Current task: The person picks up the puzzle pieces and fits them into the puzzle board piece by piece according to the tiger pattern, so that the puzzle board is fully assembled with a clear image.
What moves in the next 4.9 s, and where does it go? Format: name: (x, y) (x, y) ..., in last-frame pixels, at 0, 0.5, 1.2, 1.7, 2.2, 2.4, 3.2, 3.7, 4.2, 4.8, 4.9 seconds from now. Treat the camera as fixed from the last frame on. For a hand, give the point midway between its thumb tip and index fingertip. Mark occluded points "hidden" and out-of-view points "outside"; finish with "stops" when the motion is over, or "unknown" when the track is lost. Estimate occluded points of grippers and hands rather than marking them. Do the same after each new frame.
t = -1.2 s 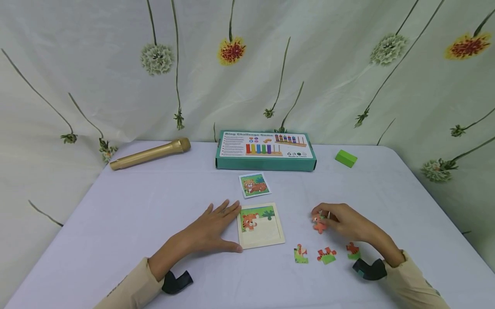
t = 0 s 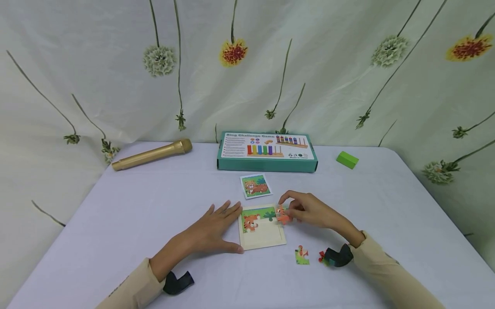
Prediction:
orange tiger face puzzle piece: (283, 216) (265, 224) (259, 225) stops
right hand: (273, 208) (255, 216) (250, 219) (249, 219) (249, 222) (250, 226) (249, 226) (249, 227) stops

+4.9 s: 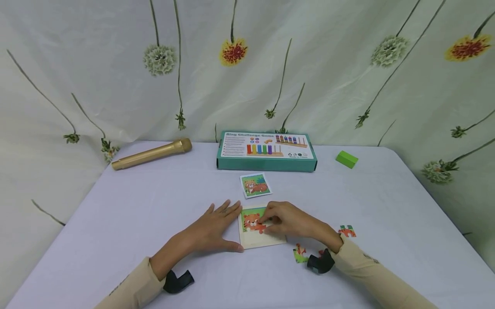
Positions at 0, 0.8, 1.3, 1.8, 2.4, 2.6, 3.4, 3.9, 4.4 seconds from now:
orange and teal puzzle piece: (347, 231) (347, 231) (347, 231) (347, 231) (347, 231) (346, 231) (344, 225) (341, 222) (336, 221)
right hand: (252, 227) (283, 217) (314, 219) (329, 229) (339, 230) (340, 231) (338, 224) (336, 220) (331, 218)

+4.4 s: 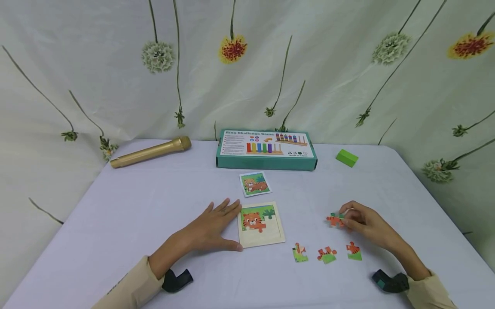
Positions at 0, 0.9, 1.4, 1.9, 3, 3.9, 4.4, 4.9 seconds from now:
orange and teal puzzle piece: (336, 220) (310, 215) (298, 214) (284, 214) (271, 220) stops
right hand: (331, 217) (305, 211) (290, 210) (278, 210) (265, 215) (264, 216) (262, 217) (260, 218)

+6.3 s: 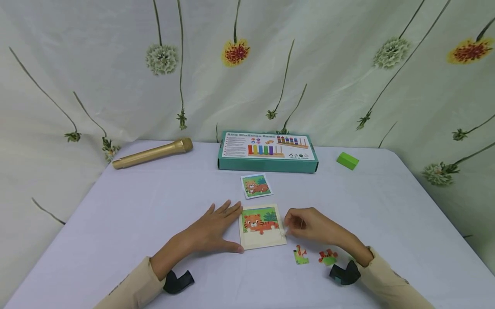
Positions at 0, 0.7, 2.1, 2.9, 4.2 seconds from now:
green puzzle piece with white and orange tiger chest: (301, 255) (300, 255) (292, 243) (283, 234) (254, 233)
right hand: (277, 230) (288, 251) (282, 240) (272, 229) (245, 229)

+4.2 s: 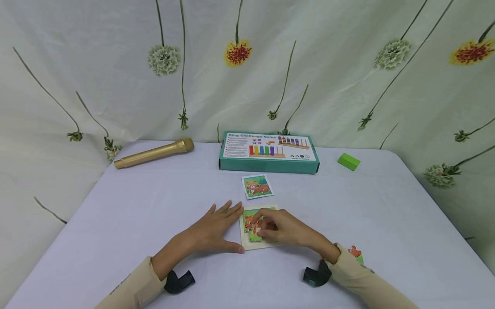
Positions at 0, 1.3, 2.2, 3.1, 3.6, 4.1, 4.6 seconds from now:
right hand: (246, 230) (241, 234) (242, 235) (263, 225) (296, 237) (312, 251) (315, 255)

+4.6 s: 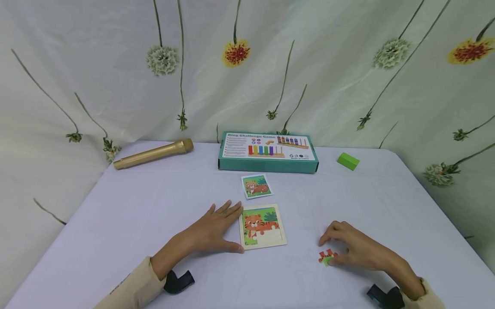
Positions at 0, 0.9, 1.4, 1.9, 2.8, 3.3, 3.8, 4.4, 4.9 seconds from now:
green puzzle piece with orange tiger legs: (328, 257) (327, 253) (326, 252) (323, 248) (315, 242) (314, 242) (311, 239) (303, 233) (288, 232)
right hand: (314, 255) (315, 255) (314, 254) (312, 249) (304, 245) (305, 242) (303, 238) (296, 233) (281, 232)

